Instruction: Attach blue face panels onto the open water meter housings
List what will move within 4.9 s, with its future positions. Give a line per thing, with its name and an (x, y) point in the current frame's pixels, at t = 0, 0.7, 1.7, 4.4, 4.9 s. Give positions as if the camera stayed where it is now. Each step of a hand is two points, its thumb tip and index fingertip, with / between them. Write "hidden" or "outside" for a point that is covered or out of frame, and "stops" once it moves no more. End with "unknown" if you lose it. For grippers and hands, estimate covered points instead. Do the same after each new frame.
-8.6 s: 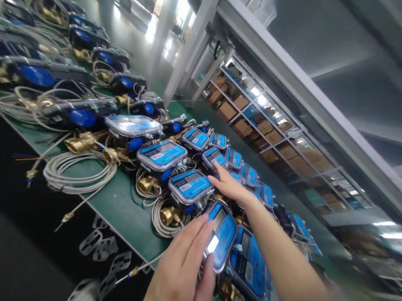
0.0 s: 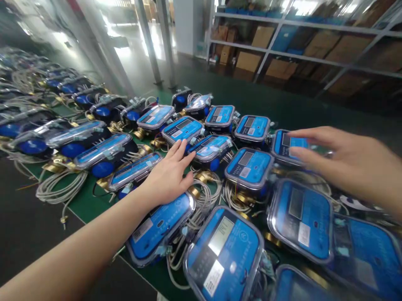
blue-faced water meter with brass pipe: (161, 227) (161, 227) (161, 227) (161, 227) (168, 211)
left hand: (190, 170)/(194, 152) (192, 169)/(191, 156) (178, 205)/(180, 186) unknown
right hand: (288, 147)/(283, 139) (202, 151)/(204, 147) (240, 192)/(239, 166) (369, 288)/(338, 255) (365, 278)/(330, 245)

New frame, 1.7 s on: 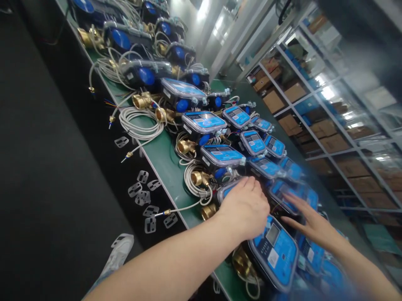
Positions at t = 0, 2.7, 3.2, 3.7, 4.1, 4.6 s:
blue-faced water meter with brass pipe: (231, 194) (231, 194) (236, 194) (242, 195) (246, 198) (241, 195)
right hand: (283, 215)/(282, 195) outside/(317, 280) (333, 297)/(313, 273) (316, 274)/(306, 265) (316, 273)/(307, 267) (316, 271)/(306, 261)

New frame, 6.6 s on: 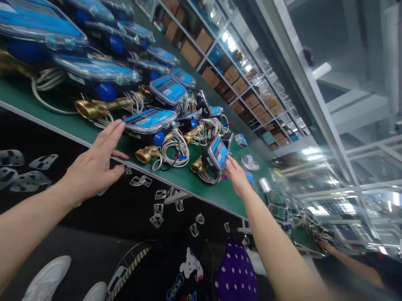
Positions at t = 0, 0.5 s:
blue-faced water meter with brass pipe: (217, 155) (213, 142)
left hand: (120, 160)/(124, 123) (203, 160)/(213, 142)
right hand: (226, 160)/(224, 154) (232, 159)/(232, 152)

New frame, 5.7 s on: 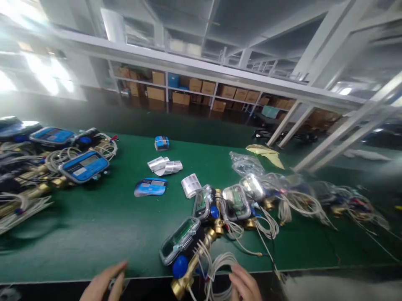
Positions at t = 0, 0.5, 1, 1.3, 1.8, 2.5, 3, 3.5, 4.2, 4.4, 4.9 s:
open water meter housing with green circuit board: (180, 242) (180, 242) (180, 242) (182, 238) (158, 233) (149, 234) (155, 244) stops
blue face panel: (151, 187) (151, 187) (151, 187) (151, 187) (151, 187) (151, 187) (151, 187) (157, 185) (166, 189) stops
left hand: (135, 251)/(129, 237) (140, 232)/(125, 222) (147, 243)/(145, 221) (165, 255)/(162, 221) (151, 240)/(154, 201) (131, 244)/(145, 204) (134, 264)/(140, 224) (159, 190)/(150, 175) (165, 194)/(160, 178) (162, 188)/(153, 172) (162, 169)/(158, 161)

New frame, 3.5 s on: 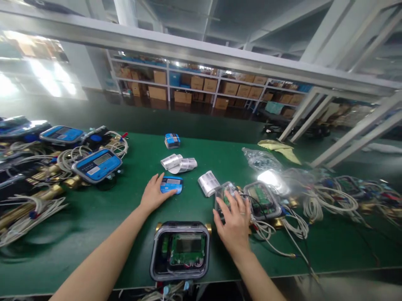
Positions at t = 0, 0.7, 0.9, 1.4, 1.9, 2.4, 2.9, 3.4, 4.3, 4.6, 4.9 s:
blue face panel: (171, 185) (182, 188) (181, 188) (180, 189) (182, 190) (181, 189) (186, 191) stops
curled sheet of silver labels: (209, 183) (209, 183) (209, 183) (209, 183) (209, 183) (208, 182) (204, 174) (198, 173) (196, 169) (194, 163) (194, 163)
left hand: (174, 189)/(163, 174) (181, 194)/(174, 177) (178, 187)/(166, 171) (176, 167)/(170, 160) (180, 195)/(176, 175) (172, 185)/(170, 176) (195, 174)/(193, 174) (194, 172)/(192, 176) (193, 165)/(193, 170) (188, 161)/(189, 166) (188, 162)/(188, 165)
right hand: (217, 210)/(216, 201) (193, 192)/(190, 186) (188, 189)/(189, 179) (185, 196)/(190, 180) (185, 192)/(189, 177) (213, 171)/(214, 171) (206, 167)/(210, 171) (205, 174)/(206, 166) (198, 159)/(193, 154) (198, 167)/(198, 155) (198, 165)/(197, 151)

